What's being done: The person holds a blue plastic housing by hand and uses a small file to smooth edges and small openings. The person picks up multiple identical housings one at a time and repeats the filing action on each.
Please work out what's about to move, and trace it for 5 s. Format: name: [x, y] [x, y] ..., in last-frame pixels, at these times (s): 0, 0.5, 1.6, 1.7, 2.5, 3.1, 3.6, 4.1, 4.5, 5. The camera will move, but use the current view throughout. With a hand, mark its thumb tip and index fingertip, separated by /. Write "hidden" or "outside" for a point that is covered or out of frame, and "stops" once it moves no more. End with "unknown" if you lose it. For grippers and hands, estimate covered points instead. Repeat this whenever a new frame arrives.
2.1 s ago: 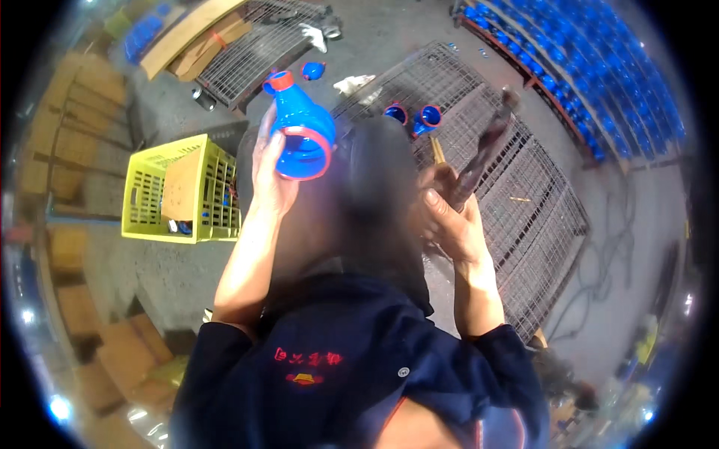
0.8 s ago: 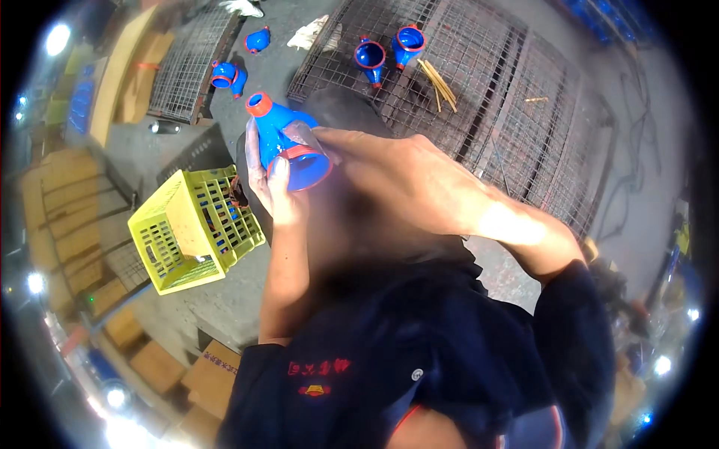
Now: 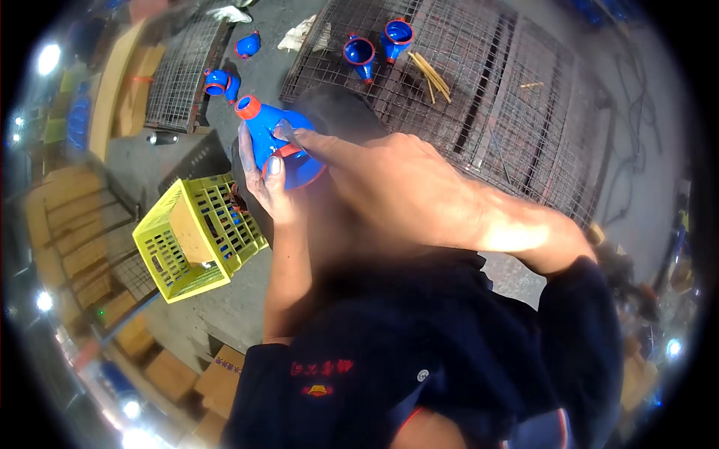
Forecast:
blue housing with red rims: [281, 144] [275, 143] [275, 145] [275, 145] [276, 144] [275, 148] [278, 145] [284, 129] stops
large twisted metal drill-bit scraper: [294, 137] [286, 134] [285, 136] [285, 136] [287, 137] [352, 64] [279, 67] [307, 105] [307, 120] [301, 121]
left hand: [269, 158]/[239, 126] [266, 159]/[239, 125] [262, 159]/[237, 125] [262, 159]/[237, 125] [265, 159]/[237, 126] [261, 162]/[236, 122] [263, 154]/[241, 118] [264, 146]/[248, 110] stops
right hand: [344, 182]/[319, 137] [333, 178]/[309, 135] [334, 179]/[307, 134] [335, 179]/[308, 134] [338, 180]/[308, 137] [355, 112]/[356, 62] [271, 127]/[273, 49] [338, 123]/[319, 96] [345, 152]/[326, 124] [341, 159]/[323, 127]

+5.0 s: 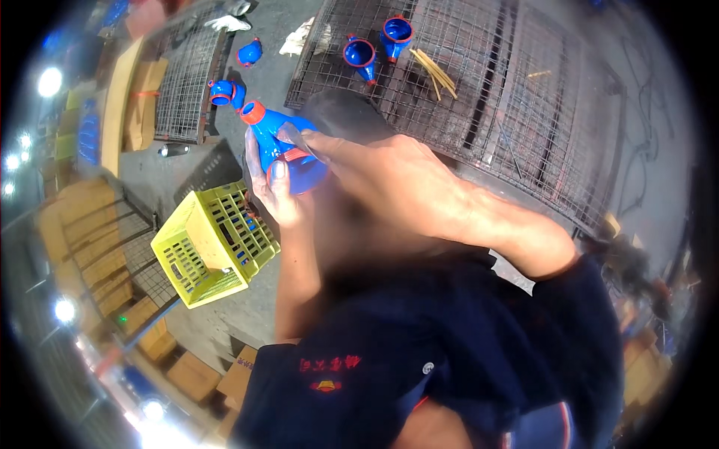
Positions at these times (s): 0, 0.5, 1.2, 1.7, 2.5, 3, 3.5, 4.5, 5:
blue housing with red rims: [284, 147] [283, 151] [284, 152] [285, 154] [244, 131] [313, 66] [330, 64] stops
blue housing with red rims: [221, 92] [221, 92] [221, 92] [221, 92] [221, 92] [221, 92] [221, 92] [201, 91] [330, 115]
large twisted metal drill-bit scraper: [299, 139] [297, 146] [312, 96] [275, 91] [355, 45] [415, 48] [475, 89] [475, 122] [475, 139]
left hand: [276, 164]/[252, 126] [270, 167]/[247, 130] [273, 166]/[248, 127] [272, 166]/[246, 130] [205, 144]/[224, 114] [315, 54]/[314, 63] [245, 80]/[244, 87] [180, 118]/[175, 106] [323, 166]/[326, 146]
right hand: [340, 175]/[321, 143] [337, 177]/[317, 145] [330, 139]/[321, 92] [275, 144]/[263, 71] [373, 33]/[355, 21] [404, 46]/[410, 22] [428, 63]/[453, 58] [475, 127]/[487, 124] [360, 62]/[329, 76]

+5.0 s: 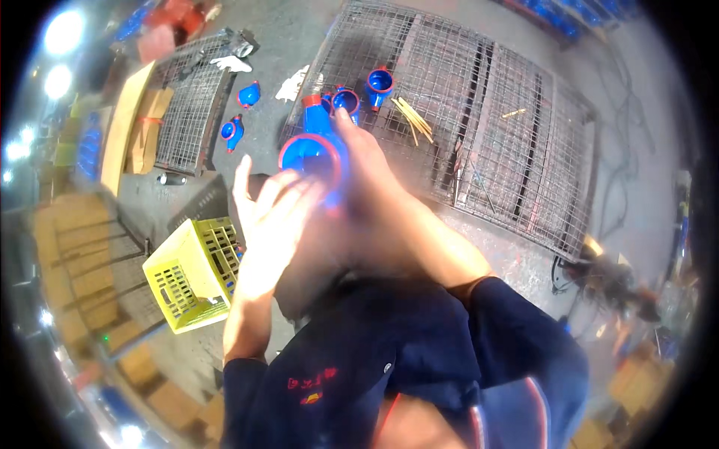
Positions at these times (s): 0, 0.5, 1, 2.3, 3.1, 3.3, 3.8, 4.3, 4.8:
blue housing with red rims: [316, 157] [243, 213] [225, 230] [237, 196] [249, 178] [248, 176] [258, 185] [220, 215] [207, 235]
large twisted metal drill-bit scraper: [449, 171] [449, 171] [449, 171] [449, 171] [449, 171] [449, 171] [449, 171] [452, 175] [200, 266]
small thin metal file: hidden hidden hidden [491, 180] [306, 137] [464, 155] [462, 158] hidden hidden
left hand: [309, 200]/[313, 183] [241, 260]/[224, 191] [248, 253]/[217, 212] [244, 217]/[224, 187] [231, 192]/[232, 169] [214, 186]/[228, 159] [208, 193]/[233, 167] [172, 229]/[207, 188] [167, 241]/[191, 206]
right hand: [342, 114]/[318, 125] [258, 144]/[223, 161] [209, 178]/[205, 182] [488, 181]/[493, 178] [334, 157]/[330, 134] [460, 157]/[468, 153] [454, 168]/[465, 154] [467, 162]/[474, 153] [299, 243]/[262, 207]

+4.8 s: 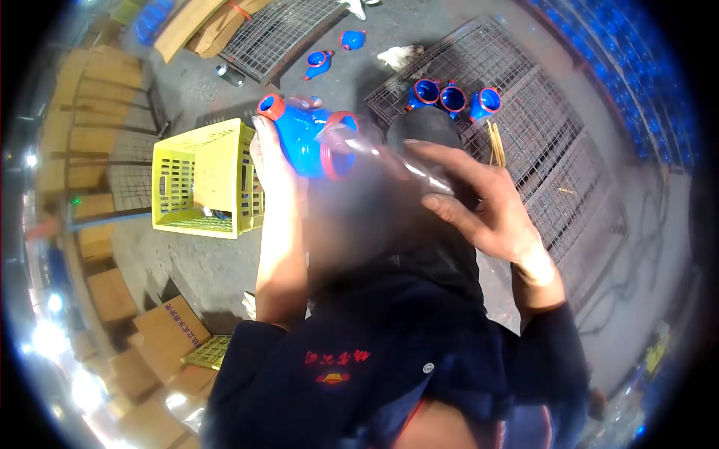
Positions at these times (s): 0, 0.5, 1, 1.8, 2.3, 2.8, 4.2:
large twisted metal drill-bit scraper: [393, 163] [350, 153] [359, 150] [358, 147] [362, 148] [360, 145] [372, 143]
left hand: [247, 117]/[294, 99] [251, 117]/[295, 100] [265, 118]/[305, 101] [260, 111]/[308, 106] [268, 108]/[311, 104] [266, 105]/[308, 100] [269, 103]/[308, 97]
right hand: [432, 201]/[421, 146] [435, 199]/[370, 156] [437, 201]/[375, 161] [430, 200]/[372, 160] [433, 199]/[379, 160] [424, 203]/[387, 159] [436, 194]/[381, 152]

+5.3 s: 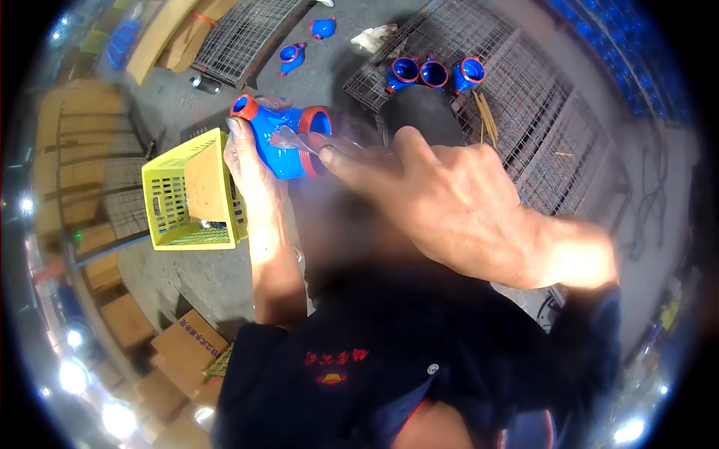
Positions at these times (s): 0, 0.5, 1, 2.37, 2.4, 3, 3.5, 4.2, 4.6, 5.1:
blue housing with red rims: [284, 137] [283, 136] [282, 134] [342, 147] [345, 146] [408, 149] [412, 155] [369, 164] [378, 181] [370, 128]
large twisted metal drill-bit scraper: [321, 145] [318, 146] [316, 144] [504, 170] [501, 172] stops
small thin metal file: hidden hidden hidden hidden hidden hidden hidden [561, 233] [520, 206] [504, 138]
left hand: [222, 122]/[263, 102] [224, 118]/[264, 100] [222, 117]/[263, 98] [240, 123]/[334, 105] [243, 120]/[336, 103] [370, 123]/[379, 102] [376, 146]/[373, 96] [345, 130]/[377, 120] [348, 162]/[357, 130] [357, 144]/[337, 105]
right hand: [403, 188]/[356, 149] [401, 187]/[357, 148] [395, 185]/[356, 147] [507, 172]/[523, 165] [505, 172]/[520, 167] [413, 197]/[457, 103] [394, 196]/[442, 111] [449, 178]/[469, 137] [514, 202]/[521, 204] [499, 167]/[506, 138]

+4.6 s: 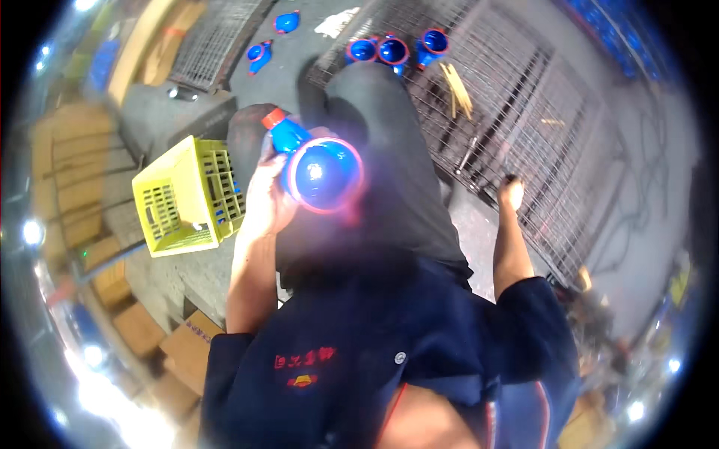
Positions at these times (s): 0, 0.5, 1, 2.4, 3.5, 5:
blue housing with red rims: [318, 168] [294, 118] [247, 148] [218, 103] stops
small thin metal file: [509, 180] [447, 103] [222, 156] [220, 138] [220, 140] [228, 144]
left hand: [280, 155]/[294, 122] [281, 137]/[259, 102] [204, 139]/[252, 101] [168, 100]/[221, 53] [165, 105]/[224, 54] [166, 110]/[224, 56]
right hand: [502, 176]/[510, 177] [449, 136]/[457, 104] [252, 147]/[247, 130] [284, 154]/[238, 140] [289, 155]/[237, 139] [295, 161]/[245, 144]

